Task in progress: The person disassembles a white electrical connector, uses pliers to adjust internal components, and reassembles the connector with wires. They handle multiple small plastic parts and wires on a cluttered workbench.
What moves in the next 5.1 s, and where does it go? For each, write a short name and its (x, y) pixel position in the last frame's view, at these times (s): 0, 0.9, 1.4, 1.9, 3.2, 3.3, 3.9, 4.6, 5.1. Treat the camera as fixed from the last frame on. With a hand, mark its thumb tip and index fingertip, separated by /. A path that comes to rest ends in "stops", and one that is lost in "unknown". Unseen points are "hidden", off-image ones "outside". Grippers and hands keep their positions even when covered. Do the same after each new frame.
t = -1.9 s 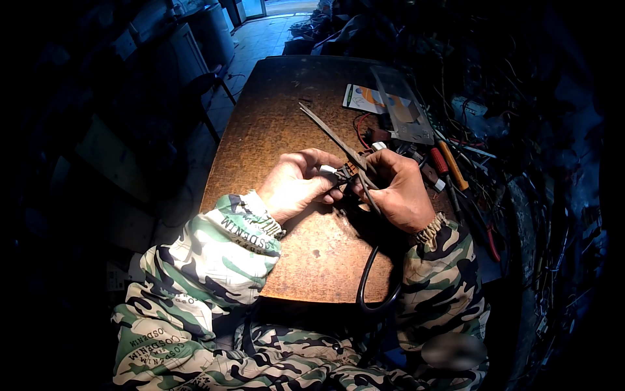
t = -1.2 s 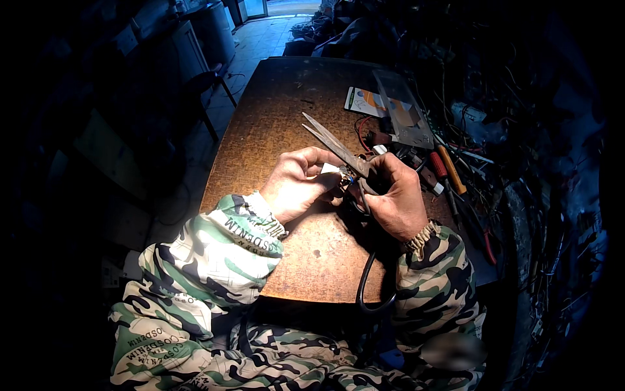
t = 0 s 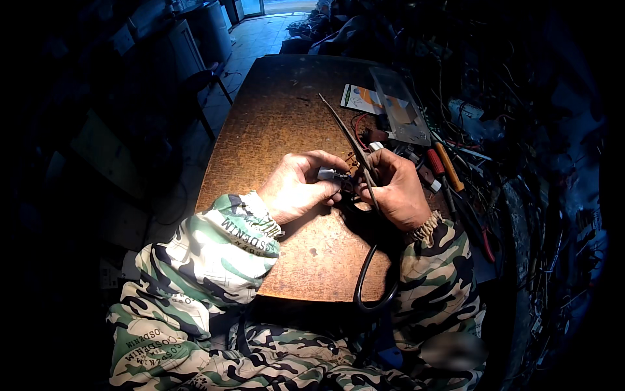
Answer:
long metal scissors: (363, 159) (414, 145) (387, 132) (379, 137) (379, 137) (379, 137) (379, 137) (380, 140) (420, 151)
white connector with black cable: (331, 175) (345, 178) (341, 178) (340, 176) (342, 177) (342, 176) (344, 177) (343, 175) (347, 172)
left hand: (339, 187)/(349, 170) (344, 172)/(348, 167) (338, 171)/(346, 168) (339, 168)/(346, 168) (344, 168)/(350, 169) (342, 166)/(349, 168) (343, 172)/(351, 168) (340, 167)/(351, 165) (341, 164)/(353, 160)
right hand: (358, 190)/(360, 171) (391, 146)/(406, 142) (375, 152)/(393, 146) (364, 177)/(373, 170) (359, 191)/(363, 185) (360, 193)/(365, 186) (361, 178)/(366, 180) (377, 171)/(401, 170) (415, 188)/(422, 167)

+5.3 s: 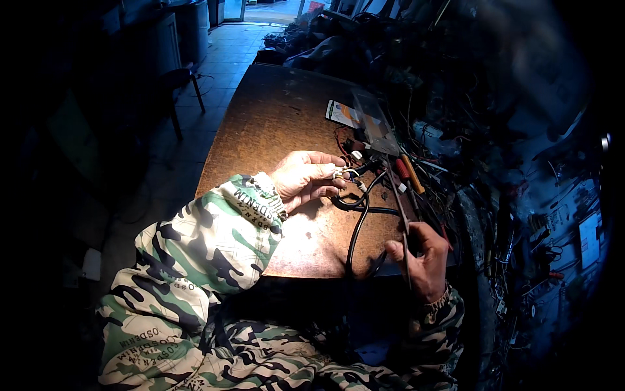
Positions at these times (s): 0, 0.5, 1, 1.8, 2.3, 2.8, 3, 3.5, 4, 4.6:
long metal scissors: (403, 220) (376, 226) (374, 223) (370, 218) (371, 219) (408, 183) (404, 163) (397, 160) stops
white connector with black cable: (338, 173) (345, 177) (342, 178) (344, 180) (345, 181) (339, 179) (343, 178) (320, 182) stops
left hand: (334, 164)/(342, 163) (339, 172)/(349, 167) (340, 172)/(349, 169) (342, 176)/(350, 170) (343, 178)/(349, 172) (337, 174)/(342, 170) (341, 172)/(347, 169) (329, 182)/(328, 178) (323, 176)/(327, 174) (324, 177)/(326, 173)
right hand: (383, 242)/(401, 231) (370, 249)/(395, 248) (371, 248)/(396, 244) (361, 239)/(388, 245) (372, 249)/(390, 245) (402, 201)/(417, 203) (411, 185)/(421, 178) (343, 193)/(338, 188) (341, 188)/(337, 188) (339, 184)/(335, 185)

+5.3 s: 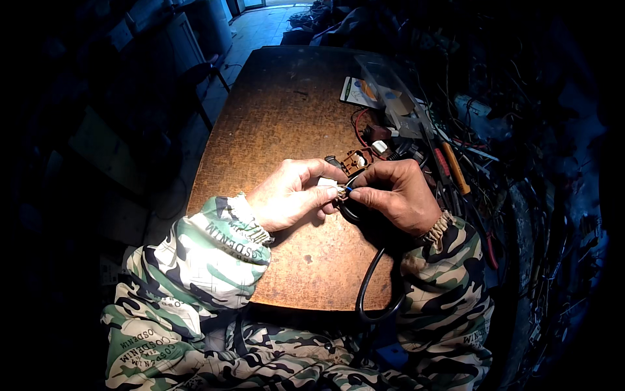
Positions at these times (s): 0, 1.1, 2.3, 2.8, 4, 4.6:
white connector with black cable: (331, 187) (326, 180) (369, 141) (365, 143) (333, 183) (330, 187)
brown plastic housing half: hidden hidden (303, 173) (299, 170) (323, 188) (317, 187)
left hand: (337, 187)/(344, 181) (333, 181)/(337, 171) (291, 160)/(302, 135) (307, 182)/(301, 154) (328, 204)/(342, 174) (334, 205)/(348, 178)
right hand: (354, 194)/(354, 189) (358, 200)/(351, 175) (376, 152)/(377, 139) (372, 155)/(374, 142) (344, 195)/(345, 173) (342, 200)/(339, 176)

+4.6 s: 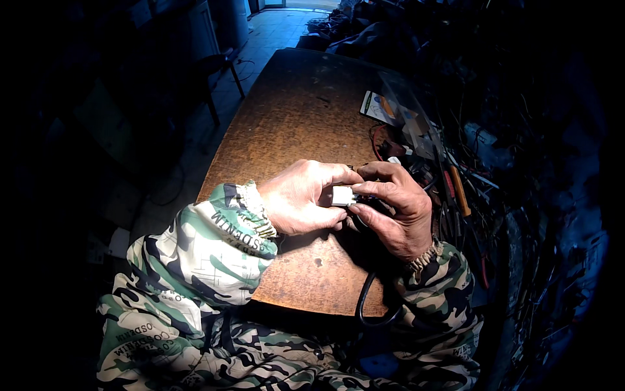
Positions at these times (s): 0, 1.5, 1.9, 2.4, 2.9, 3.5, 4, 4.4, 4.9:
white connector with black cable: (343, 196) (327, 194) (326, 193) (326, 191) (327, 192) (330, 197) stops
brown plastic housing half: (330, 195) (343, 196) (342, 195) (340, 196) (338, 194) (341, 199) stops
left hand: (344, 214)/(360, 190) (340, 195)/(346, 189) (337, 192)/(343, 189) (336, 193)/(344, 188) (339, 193)/(341, 191) (339, 199)/(344, 196) (340, 202)/(346, 195) (346, 219)/(344, 195) (347, 216)/(345, 195)
right hand: (353, 211)/(354, 187) (365, 216)/(367, 174) (375, 204)/(370, 200) (371, 201)/(368, 199) (367, 204)/(364, 200) (363, 204)/(360, 199) (359, 206)/(359, 202) stops

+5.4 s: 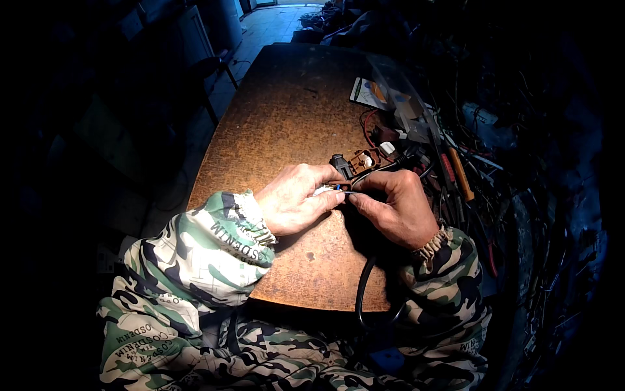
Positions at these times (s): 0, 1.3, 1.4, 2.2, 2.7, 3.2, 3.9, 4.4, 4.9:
white connector with black cable: (326, 190) (305, 182) (300, 174) (307, 170) (303, 164) (305, 164) (305, 163) (309, 171) (334, 176)
brown plastic housing half: (337, 188) (313, 180) (309, 172) (296, 173) (293, 172) (294, 172) (294, 173) hidden hidden
left hand: (341, 196)/(343, 186) (319, 183)/(313, 181) (315, 179)/(311, 179) (309, 165)/(306, 165) (302, 160)/(296, 163) (307, 160)/(299, 163) (303, 160)/(299, 163) (308, 172)/(302, 175) (341, 187)/(341, 181)
right hand: (356, 197)/(356, 193) (334, 186)/(339, 177) (332, 183)/(339, 175) (544, 334)/(553, 330) (542, 336)/(543, 335) (545, 337)/(545, 334) (544, 337)/(544, 335) (559, 339)/(563, 333) (587, 268)/(592, 247)

